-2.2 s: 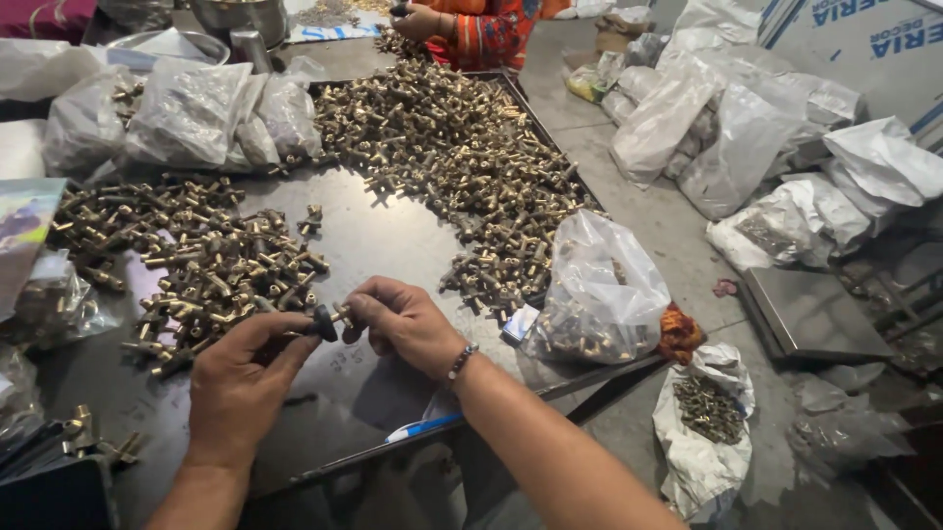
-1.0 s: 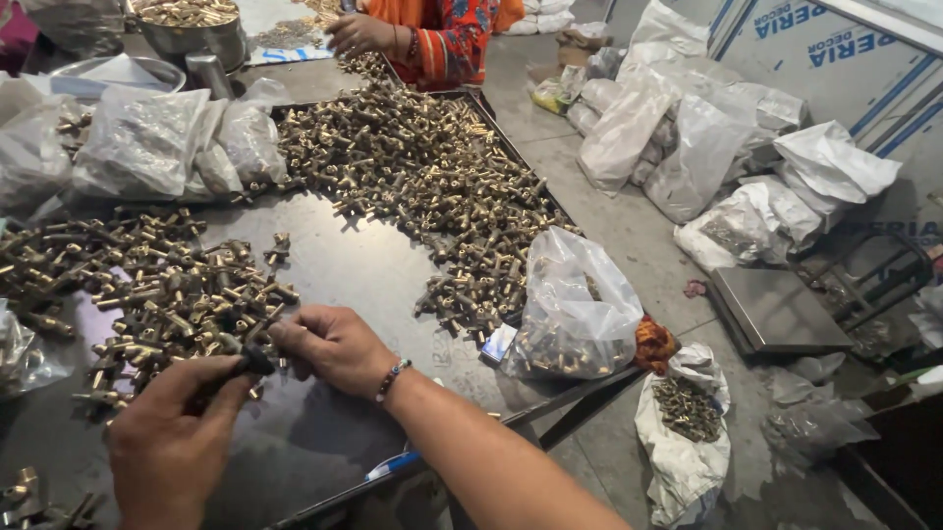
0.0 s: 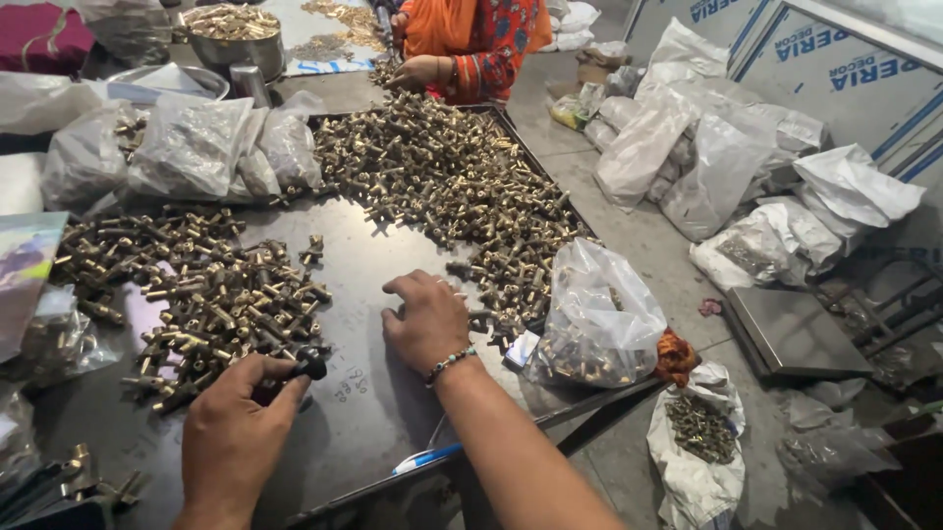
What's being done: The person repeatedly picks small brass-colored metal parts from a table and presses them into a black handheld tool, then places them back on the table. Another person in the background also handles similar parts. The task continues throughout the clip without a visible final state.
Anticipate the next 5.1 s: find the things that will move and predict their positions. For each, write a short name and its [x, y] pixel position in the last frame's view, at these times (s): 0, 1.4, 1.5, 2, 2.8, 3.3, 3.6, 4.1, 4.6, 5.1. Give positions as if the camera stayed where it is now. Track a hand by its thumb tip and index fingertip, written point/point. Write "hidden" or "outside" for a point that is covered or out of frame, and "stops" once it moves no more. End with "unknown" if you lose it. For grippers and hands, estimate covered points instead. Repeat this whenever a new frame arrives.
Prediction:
small brass valve fitting: hidden hidden hidden [345, 361] [347, 340] [339, 342] [340, 339] [344, 342] [343, 353] [341, 353]
handful of brass fittings: [494, 294] [453, 338] [454, 336] [472, 336] stops
left hand: [303, 381]/[287, 370] [314, 379]/[305, 365] [313, 372]/[302, 362] [311, 377]/[301, 365] [296, 363]/[291, 345] [295, 360]/[291, 346] [294, 365]/[292, 347] [299, 367]/[297, 352] [306, 373]/[303, 352] [299, 371]/[302, 354]
right hand: [382, 312]/[388, 294] [381, 338]/[392, 319] [356, 330]/[371, 314] [343, 349]/[355, 333] [362, 344]/[355, 331] [350, 337]/[342, 326] [351, 344]/[342, 324] [358, 346]/[351, 333] [355, 354]/[349, 342] [346, 355]/[340, 345]

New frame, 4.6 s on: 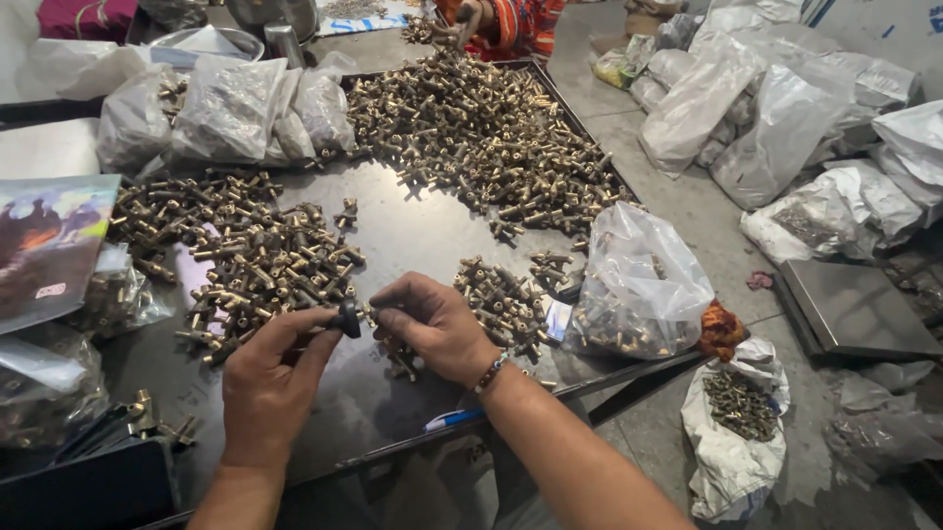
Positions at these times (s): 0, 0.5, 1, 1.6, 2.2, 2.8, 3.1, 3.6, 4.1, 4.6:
black round-headed hand tool: [346, 319] [345, 321] [313, 296] [339, 308] [351, 317] [354, 316] [332, 302] [347, 316] [345, 313] [357, 325]
small brass valve fitting: [371, 315] [369, 315] [356, 205] hidden hidden hidden hidden hidden hidden hidden
small brass valve fitting: hidden hidden hidden [391, 276] [381, 311] [385, 313] hidden hidden hidden hidden
small brass valve fitting: hidden hidden hidden hidden hidden hidden [418, 291] [402, 287] [372, 305] [377, 321]
left hand: [335, 333]/[331, 312] [328, 331]/[331, 315] [306, 312]/[293, 305] [328, 323]/[322, 308] [337, 333]/[335, 315] [345, 333]/[333, 317] [324, 319]/[313, 306] [337, 330]/[333, 312] [333, 329]/[330, 312] [344, 336]/[342, 324]
right hand: [383, 317]/[377, 305] [374, 318]/[368, 307] [378, 231]/[369, 172] [386, 278]/[389, 278] [382, 312]/[374, 302] [385, 295]/[386, 303] [378, 241]/[378, 189] [400, 278]/[408, 266] [391, 297]/[382, 290] [385, 328]/[378, 314]

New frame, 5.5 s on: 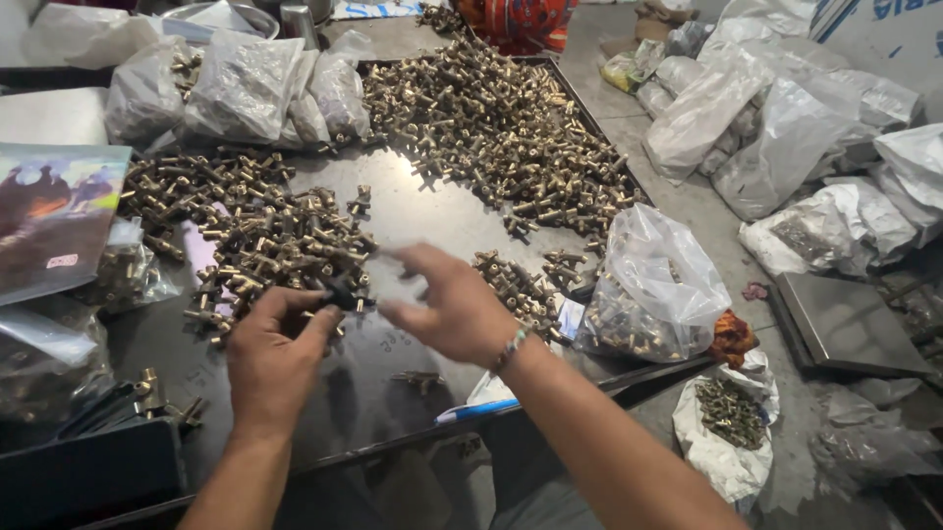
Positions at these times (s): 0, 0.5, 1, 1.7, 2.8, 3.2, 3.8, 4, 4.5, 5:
black round-headed hand tool: [339, 294] [367, 314] [380, 317] [394, 339] [382, 309] [389, 322] [388, 312] [388, 316] [383, 331] [401, 318]
small brass valve fitting: [420, 380] [433, 382] [425, 323] [414, 339] hidden hidden hidden hidden hidden hidden
small brass valve fitting: hidden hidden hidden hidden hidden [426, 303] [416, 309] [417, 313] [411, 329] [425, 316]
left hand: [334, 309]/[322, 299] [356, 327]/[347, 313] [369, 331]/[367, 316] [376, 348]/[382, 329] [371, 324]/[365, 312] [378, 335]/[376, 320] [375, 326]/[374, 311] [374, 328]/[374, 312] [362, 329]/[371, 322] [387, 336]/[382, 316]
right hand: [381, 308]/[377, 253] [422, 402]/[413, 360] [427, 339]/[424, 326] [422, 348]/[415, 327] [415, 258]/[417, 198] [435, 302]/[431, 298] [429, 307]/[428, 304] [431, 312]/[428, 308] [406, 341]/[406, 330] [431, 300]/[431, 309]

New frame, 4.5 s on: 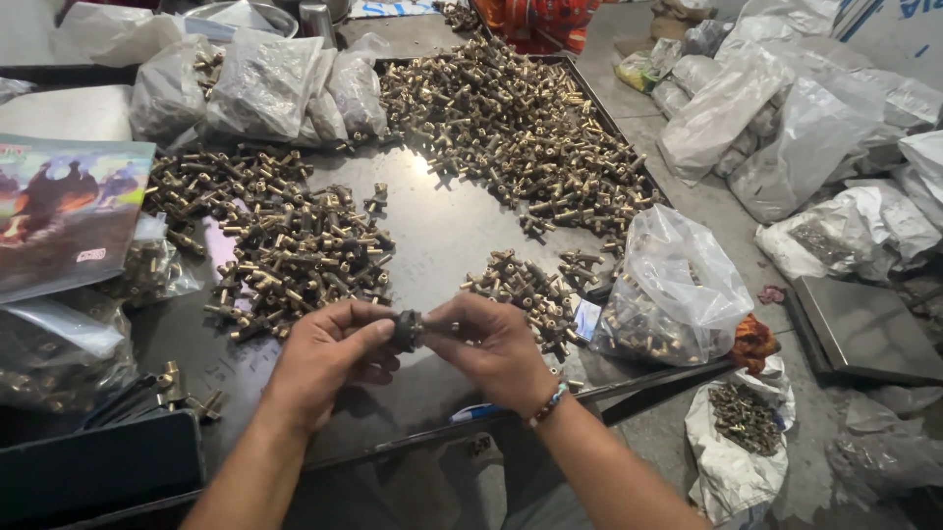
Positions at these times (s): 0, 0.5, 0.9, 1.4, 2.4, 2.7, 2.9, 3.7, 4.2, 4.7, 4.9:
black round-headed hand tool: [405, 330] [424, 317] [407, 318] [416, 324] [425, 335] [440, 341] [425, 316] [417, 313] [424, 324] [427, 330] [424, 332]
small brass valve fitting: [433, 328] [448, 315] hidden hidden hidden hidden hidden hidden hidden hidden hidden
small brass valve fitting: hidden hidden hidden [457, 308] [445, 334] [468, 345] [489, 313] hidden hidden hidden hidden
small brass valve fitting: hidden hidden hidden hidden hidden hidden hidden [471, 268] [455, 324] [448, 334] [445, 334]
left hand: [384, 328]/[392, 320] [410, 335]/[405, 315] [398, 332]/[394, 318] [407, 339]/[405, 321] [407, 339]/[415, 329] [427, 351]/[422, 335] [415, 332]/[413, 316] [406, 330]/[402, 318] [411, 340]/[408, 320] [413, 344]/[413, 326] [404, 338]/[409, 324]
right hand: [429, 341]/[429, 329] [454, 300]/[453, 309] [454, 274]/[452, 228] [471, 314]/[468, 306] [447, 341]/[443, 326] [469, 327]/[473, 364] [495, 294]/[485, 324] [480, 272]/[479, 263] [471, 309]/[460, 317] [457, 323]/[446, 326] [451, 335]/[446, 326]

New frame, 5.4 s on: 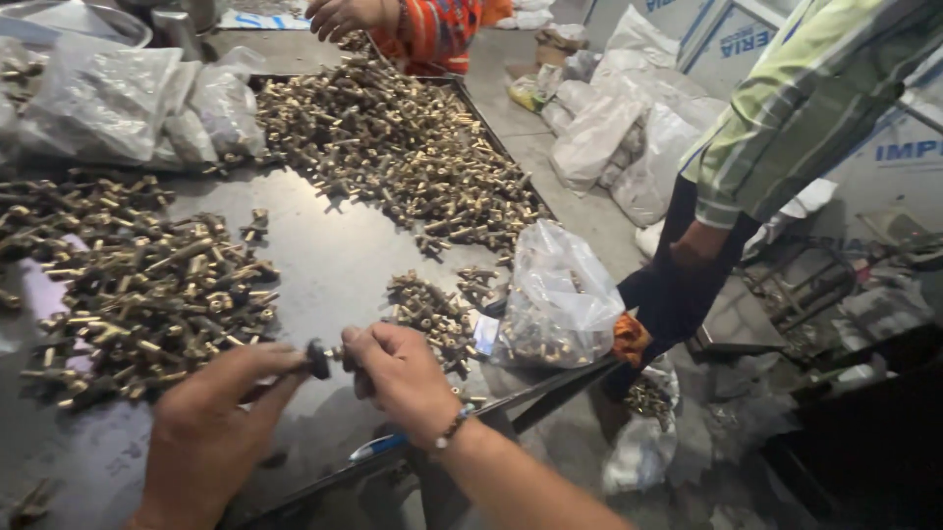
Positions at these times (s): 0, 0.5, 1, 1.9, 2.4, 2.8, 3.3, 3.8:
black round-headed hand tool: [315, 359] [302, 366] [312, 360] [284, 348] [294, 355] [297, 358] [307, 373] [306, 382]
small brass valve fitting: hidden hidden hidden [324, 377] [337, 352] [337, 355] [330, 371] [325, 379]
left hand: [299, 376]/[291, 350] [295, 380]/[283, 368] [304, 374]/[292, 361] [275, 366]/[266, 356] [284, 374]/[278, 359] [283, 376]/[278, 355] [291, 391]/[290, 366] [287, 397]/[291, 376]
right hand: [350, 330]/[356, 367] [369, 327]/[364, 292] [375, 329]/[374, 319] [324, 401]/[331, 363] [361, 340]/[350, 342] [350, 354]/[347, 350] [340, 370]/[334, 362] [330, 372]/[337, 369]

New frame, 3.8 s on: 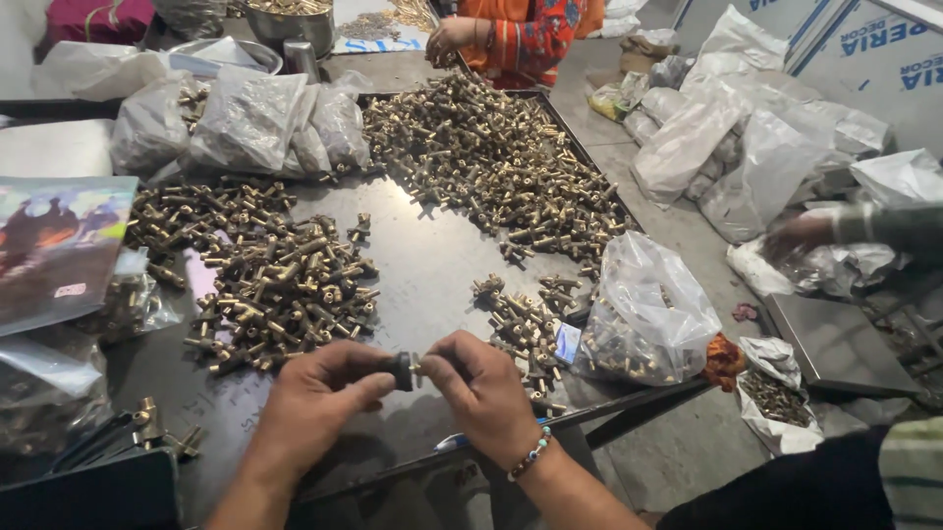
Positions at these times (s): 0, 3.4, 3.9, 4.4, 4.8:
black round-headed hand tool: [402, 371] hidden hidden outside [243, 459]
right hand: [427, 363]/[431, 362] [222, 58]/[217, 78] [388, 281]/[377, 286] unknown

